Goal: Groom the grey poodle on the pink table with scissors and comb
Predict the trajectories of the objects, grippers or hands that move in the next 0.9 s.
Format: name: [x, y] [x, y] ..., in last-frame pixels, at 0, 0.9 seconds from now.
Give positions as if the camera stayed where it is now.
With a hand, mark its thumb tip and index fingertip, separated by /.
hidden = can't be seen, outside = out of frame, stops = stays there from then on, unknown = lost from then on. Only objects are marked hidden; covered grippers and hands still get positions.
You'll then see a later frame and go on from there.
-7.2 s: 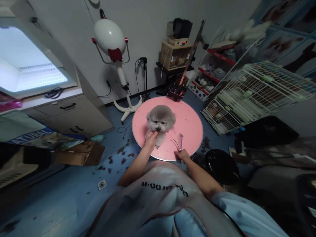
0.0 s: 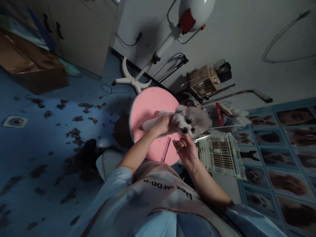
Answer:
silver grooming scissors: [195, 141] [178, 154]
right hand: [184, 132]/[186, 141] [169, 152]/[167, 157]

